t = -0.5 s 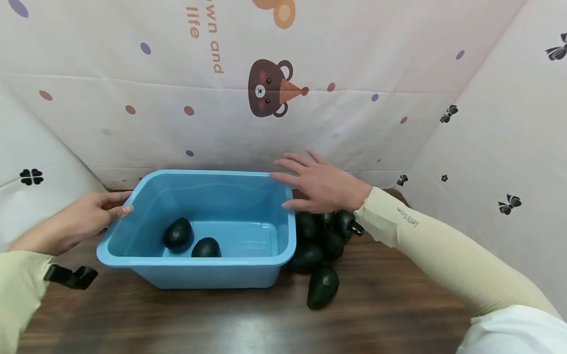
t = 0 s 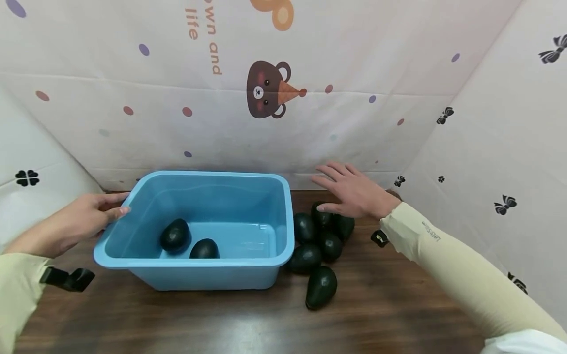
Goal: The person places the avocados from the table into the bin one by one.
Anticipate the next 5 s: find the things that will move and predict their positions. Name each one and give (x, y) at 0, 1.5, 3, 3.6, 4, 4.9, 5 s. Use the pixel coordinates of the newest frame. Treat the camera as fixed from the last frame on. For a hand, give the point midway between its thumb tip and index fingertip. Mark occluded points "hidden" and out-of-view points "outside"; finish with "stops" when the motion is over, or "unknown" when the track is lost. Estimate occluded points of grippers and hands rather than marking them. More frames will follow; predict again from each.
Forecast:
dark green avocado: (344, 226) (348, 233) (344, 203) (327, 197) (306, 191) (250, 193) (243, 195)
right hand: (316, 195) (345, 242) (338, 216) (320, 208) (297, 203) (240, 203) (234, 205)

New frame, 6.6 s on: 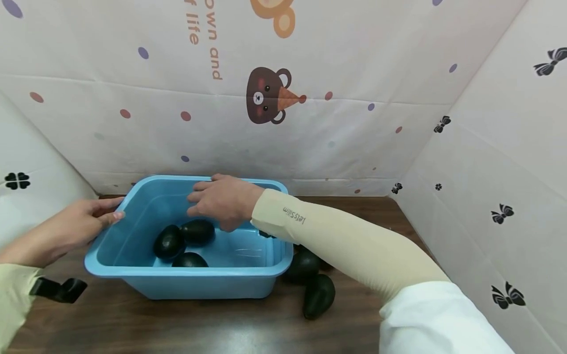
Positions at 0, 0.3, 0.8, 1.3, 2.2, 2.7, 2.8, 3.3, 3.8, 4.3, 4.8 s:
dark green avocado: (322, 223) (322, 223) (322, 223) (322, 223) (322, 223) (322, 224) (322, 223) (324, 228) (328, 227) (335, 214) (335, 202)
right hand: (201, 224) (208, 220) (234, 207) (269, 199) (318, 213) (323, 224) (323, 225) (323, 229) (329, 228) (336, 218) (335, 205)

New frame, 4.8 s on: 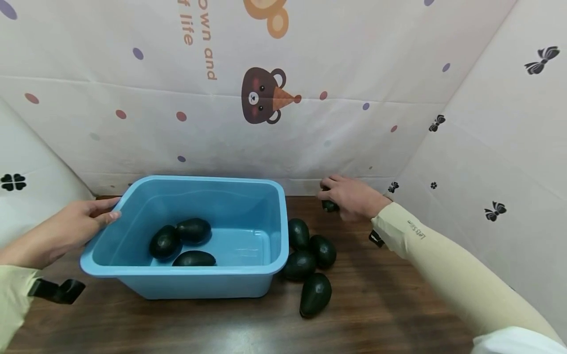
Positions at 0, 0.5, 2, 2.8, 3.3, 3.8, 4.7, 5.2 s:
dark green avocado: (330, 201) (326, 192) (274, 189) (232, 201) (218, 209) (215, 214) (222, 230) (251, 250)
right hand: (331, 204) (325, 197) (270, 193) (230, 204) (217, 214) (213, 219) (215, 216) (221, 210)

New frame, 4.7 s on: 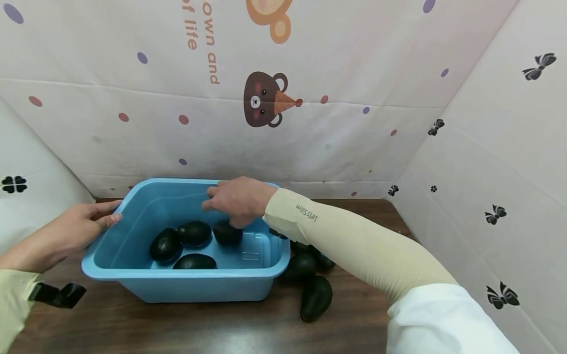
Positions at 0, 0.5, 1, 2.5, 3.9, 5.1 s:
dark green avocado: (228, 232) (258, 258) stops
dark green avocado: (325, 263) (325, 263) (325, 263) (323, 253) (329, 248) (321, 209)
right hand: (216, 218) (222, 212) (242, 203) (316, 251) (326, 256) (314, 219)

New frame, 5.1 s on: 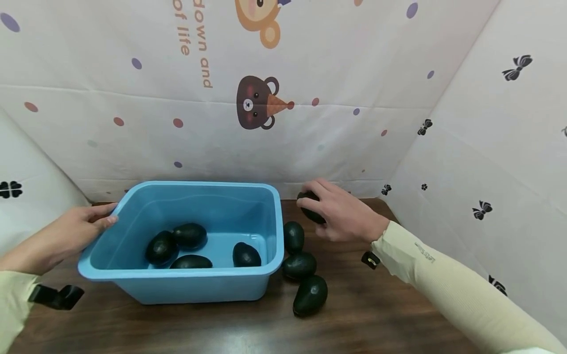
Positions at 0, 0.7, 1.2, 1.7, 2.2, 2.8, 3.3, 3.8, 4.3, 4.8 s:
dark green avocado: (312, 206) (275, 197) (236, 191) (215, 192) (216, 217) (218, 248) stops
right hand: (306, 218) (264, 206) (224, 200) (204, 199) (212, 201) (220, 197) (244, 189) (280, 202) (301, 233) (301, 279)

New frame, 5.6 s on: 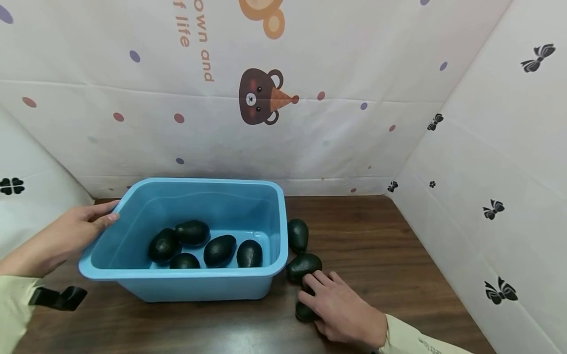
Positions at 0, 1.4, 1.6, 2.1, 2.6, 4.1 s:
dark green avocado: (309, 304) (309, 283) (304, 274) (276, 248) (240, 205) (257, 229)
right hand: (308, 316) (310, 293) (304, 285) (276, 254) (242, 210) (246, 201)

